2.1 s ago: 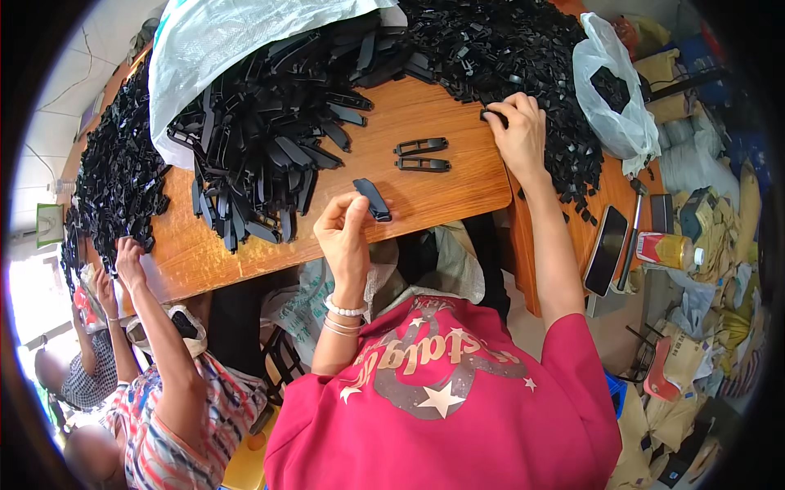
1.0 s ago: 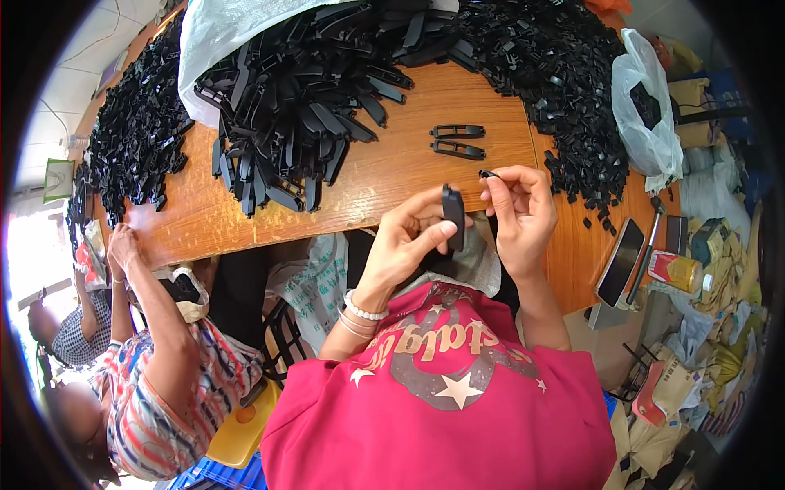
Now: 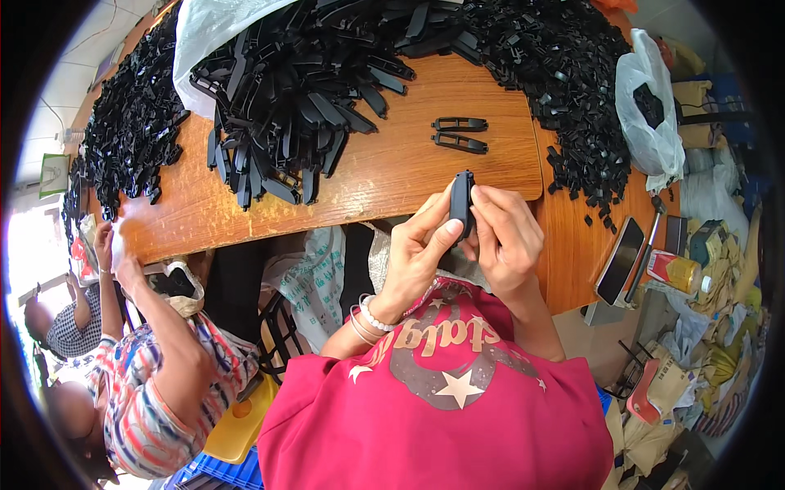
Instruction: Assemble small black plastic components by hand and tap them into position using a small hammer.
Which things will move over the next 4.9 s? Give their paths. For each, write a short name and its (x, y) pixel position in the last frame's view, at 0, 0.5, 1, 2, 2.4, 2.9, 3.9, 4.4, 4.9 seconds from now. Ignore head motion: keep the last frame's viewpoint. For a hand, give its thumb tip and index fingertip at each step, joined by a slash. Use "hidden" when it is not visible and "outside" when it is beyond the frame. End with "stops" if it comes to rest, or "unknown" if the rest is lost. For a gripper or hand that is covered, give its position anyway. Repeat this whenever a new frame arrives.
black slotted plastic component: (461, 206) (443, 216) (475, 148) stops
black slotted plastic component: hidden hidden (390, 106) (413, 138) (453, 202) (461, 221) (481, 164) (473, 161) (473, 161)
black slotted plastic component: hidden hidden hidden hidden hidden hidden hidden (409, 143) (433, 186)
tiny black plastic insert: hidden hidden hidden (532, 105) (472, 161) (464, 191) hidden hidden hidden
tiny black plastic insert: hidden hidden hidden hidden hidden hidden hidden (535, 108) (531, 126)
left hand: (459, 223)/(459, 181) (434, 198)/(451, 195) (372, 120)/(373, 110) (412, 146)/(400, 153) (438, 210)/(446, 167) (452, 228)/(454, 184) (389, 94)/(392, 85) (387, 137)/(400, 134) (410, 169)/(451, 171)
right hand: (478, 209)/(479, 189) (476, 204)/(473, 186) (527, 141)/(528, 136) (528, 103)/(535, 103) (475, 168)/(481, 152) (469, 204)/(474, 186) (483, 173)/(499, 161) (542, 114)/(539, 104) (529, 128)/(527, 119)

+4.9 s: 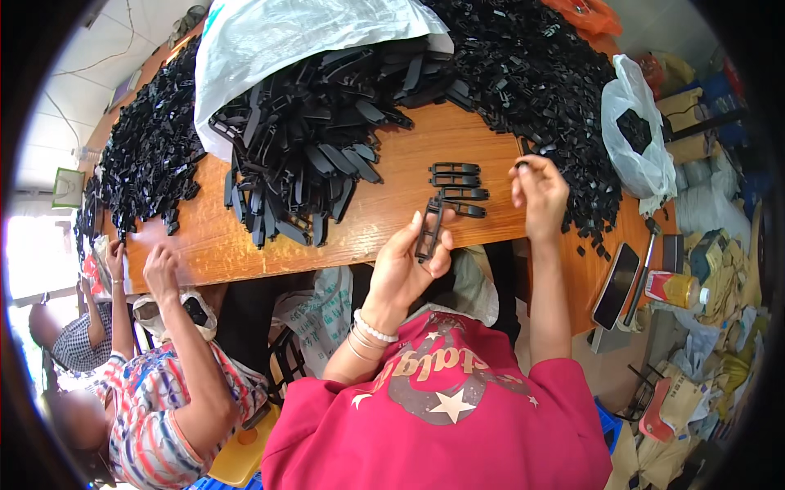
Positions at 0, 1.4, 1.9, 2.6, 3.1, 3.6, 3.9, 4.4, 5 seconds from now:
black slotted plastic component: (429, 229) (446, 301) (435, 287) (459, 211) stops
black slotted plastic component: hidden hidden hidden (388, 205) (445, 266) (445, 264) (439, 272) (440, 279) (443, 288)
tiny black plastic insert: (521, 165) (463, 251) hidden hidden hidden hidden hidden hidden hidden
tiny black plastic insert: hidden hidden hidden hidden (550, 175) (491, 230) (475, 243) (456, 251) (460, 254)
left hand: (410, 214)/(447, 214) (452, 277)/(452, 240) (428, 247)/(437, 252) (396, 210)/(378, 196) (434, 250)/(445, 221) (440, 267)/(442, 244) (435, 259)/(440, 240) (442, 267)/(445, 231) (446, 274)/(458, 245)
right hand: (519, 167)/(517, 159) (470, 268)/(469, 250) (461, 264)/(462, 247) (536, 184)/(541, 182) (557, 174)/(558, 167) (494, 235)/(493, 226) (476, 249)/(483, 242) (458, 267)/(462, 254) (461, 277)/(464, 261)

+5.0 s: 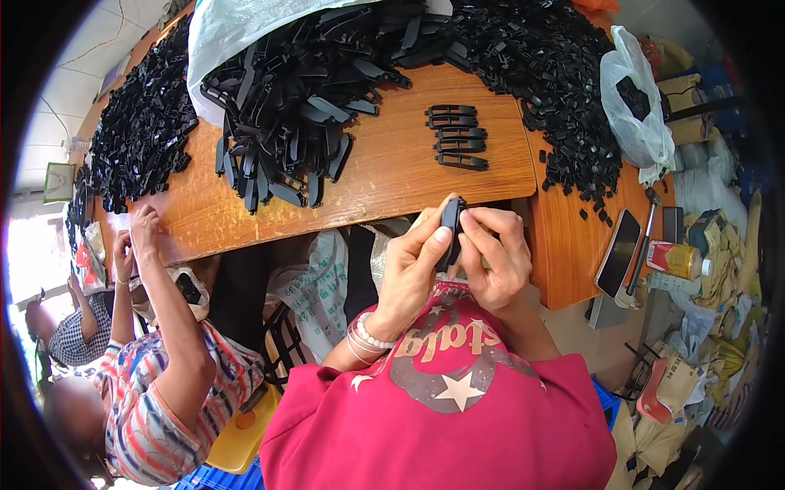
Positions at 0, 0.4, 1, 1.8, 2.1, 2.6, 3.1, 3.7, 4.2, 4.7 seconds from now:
black slotted plastic component: (450, 232) (443, 236) (470, 158) stops
black slotted plastic component: hidden hidden hidden (387, 137) (410, 163) (456, 198) (459, 215) (437, 235) (467, 169) (462, 157)
black slotted plastic component: hidden hidden hidden hidden hidden hidden hidden hidden (338, 144) (394, 180)
tiny black plastic insert: hidden hidden hidden (546, 155) (521, 154) (479, 188) (472, 195) hidden hidden hidden
left hand: (448, 229)/(459, 201) (431, 221)/(450, 227) (326, 115)/(332, 109) (397, 147)/(377, 143) (406, 161)/(398, 156) (436, 193)/(452, 176) (457, 224)/(459, 189) (428, 213)/(451, 217) (342, 154)/(335, 162) (385, 173)/(398, 165)
right hand: (464, 232)/(467, 214) (458, 237)/(456, 216) (485, 174)/(489, 159) (540, 152)/(547, 149) (520, 158)/(521, 150) (481, 196)/(487, 182) (475, 206)/(481, 191) (454, 233)/(453, 204) (469, 178)/(480, 167) (551, 191)/(553, 186)

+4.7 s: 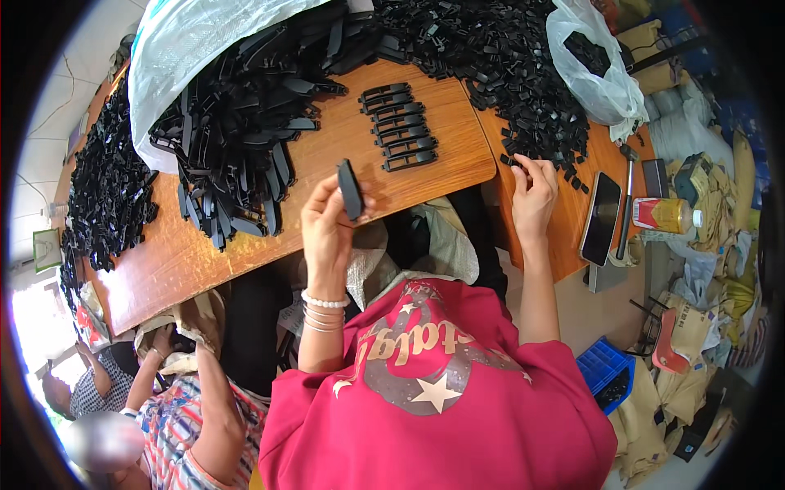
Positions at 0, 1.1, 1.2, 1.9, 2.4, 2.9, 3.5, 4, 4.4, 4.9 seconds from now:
black slotted plastic component: (350, 190) (417, 231) (415, 231) (410, 199) (408, 160) stops
black slotted plastic component: hidden hidden hidden hidden (307, 212) (295, 220) (318, 233) (399, 240) (408, 244) (419, 249)
tiny black plastic insert: (509, 160) (432, 209) (427, 210) hidden hidden hidden hidden hidden hidden hidden
tiny black plastic insert: hidden hidden hidden hidden hidden hidden (503, 154) (461, 190) (417, 225) (430, 228)
left hand: (336, 187)/(348, 176) (407, 220)/(432, 203) (409, 221)/(425, 198) (332, 212)/(324, 214) (301, 219)/(296, 204) (301, 217)/(293, 237) (320, 230)/(320, 242) (386, 239)/(400, 203) (413, 250)/(407, 210) (419, 254)/(419, 214)
right hand: (516, 167)/(518, 162) (438, 217)/(441, 208) (435, 223)/(435, 209) (436, 201)/(425, 185) (429, 164)/(428, 148) (506, 161)/(513, 155) (504, 163)/(506, 151) (467, 193)/(470, 188) (425, 229)/(430, 225) (435, 235)/(440, 229)

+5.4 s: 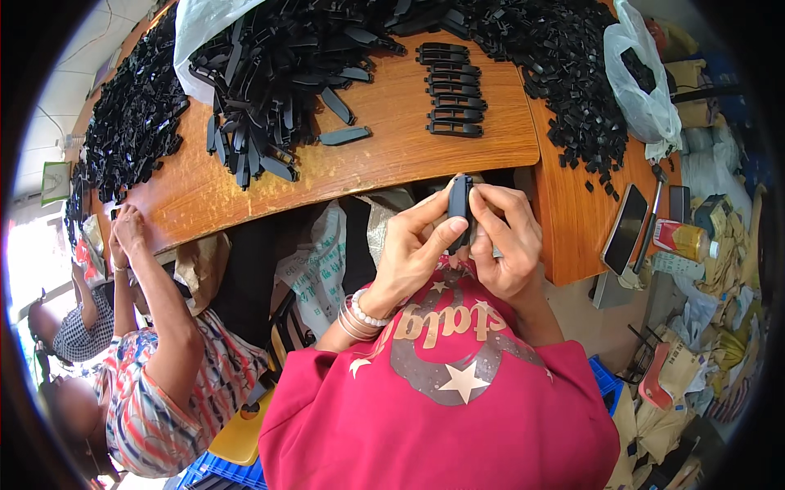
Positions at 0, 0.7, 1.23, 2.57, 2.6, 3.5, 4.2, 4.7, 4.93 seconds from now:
black slotted plastic component: (459, 213) (453, 159) (455, 148) (459, 143) stops
small metal-shaft hammer: (651, 218) (651, 218) (652, 218) (500, 167) (503, 165) (512, 123) (513, 92) (489, 76) (494, 71)
left hand: (464, 222)/(464, 182) (438, 173)/(445, 155) (428, 158)/(429, 140) (443, 165)/(449, 142) (445, 165)/(451, 140) (485, 164)/(456, 101) (492, 136)/(455, 77) (485, 109)/(439, 61) (486, 101)/(442, 51)
right hand: (483, 222)/(475, 191) (526, 192)/(536, 177) (643, 226)/(653, 228) (507, 216)/(513, 175) (509, 214)/(516, 174) (512, 174)/(519, 136) (516, 139)/(523, 105) (503, 121)/(505, 88) (508, 114)/(509, 82)

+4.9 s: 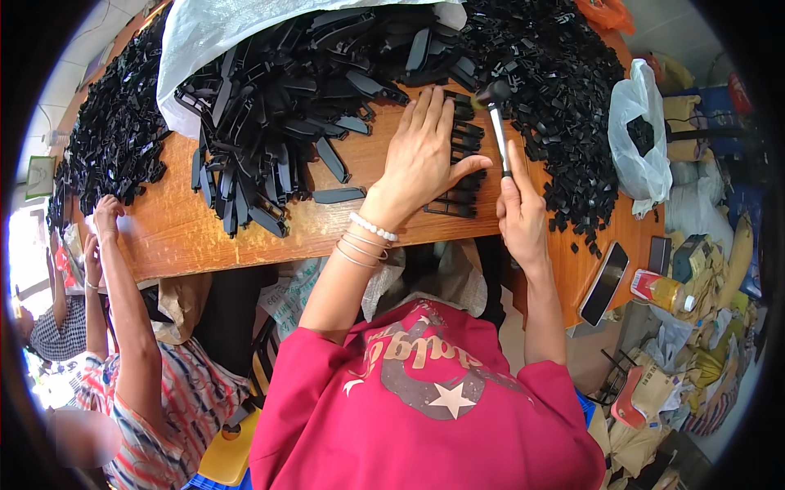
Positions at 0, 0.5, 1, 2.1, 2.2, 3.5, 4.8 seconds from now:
black slotted plastic component: (453, 97) (453, 97) (453, 97) (408, 124) (407, 124) hidden hidden
black slotted plastic component: (464, 129) (464, 129) (464, 129) (434, 139) (434, 139) hidden hidden
black slotted plastic component: (462, 142) (462, 142) (462, 142) (441, 150) (441, 150) hidden hidden
black slotted plastic component: (465, 169) (465, 169) (465, 169) (456, 176) (456, 178) (436, 152) hidden
black slotted plastic component: (464, 183) (464, 183) (464, 183) (465, 192) (466, 193) (453, 154) hidden
black slotted plastic component: (455, 196) (455, 196) (455, 196) (473, 203) (473, 204) (466, 146) hidden
black slotted plastic component: (450, 209) (450, 209) (450, 209) (487, 209) (487, 210) (482, 143) hidden
small metal-shaft hammer: (502, 142) (609, 204) (630, 245) (630, 255) stops
left hand: (485, 161)/(445, 101) (487, 164)/(447, 100) (469, 147)/(457, 97) (447, 153)/(412, 120) (446, 155)/(419, 119) (407, 176)/(423, 134) (426, 200)/(434, 159)
right hand: (505, 177)/(510, 142) (593, 229)/(615, 207) (619, 255)/(634, 246) (473, 210)/(491, 184) (468, 210)/(491, 182) (475, 144)/(474, 113) (436, 122)/(442, 89)

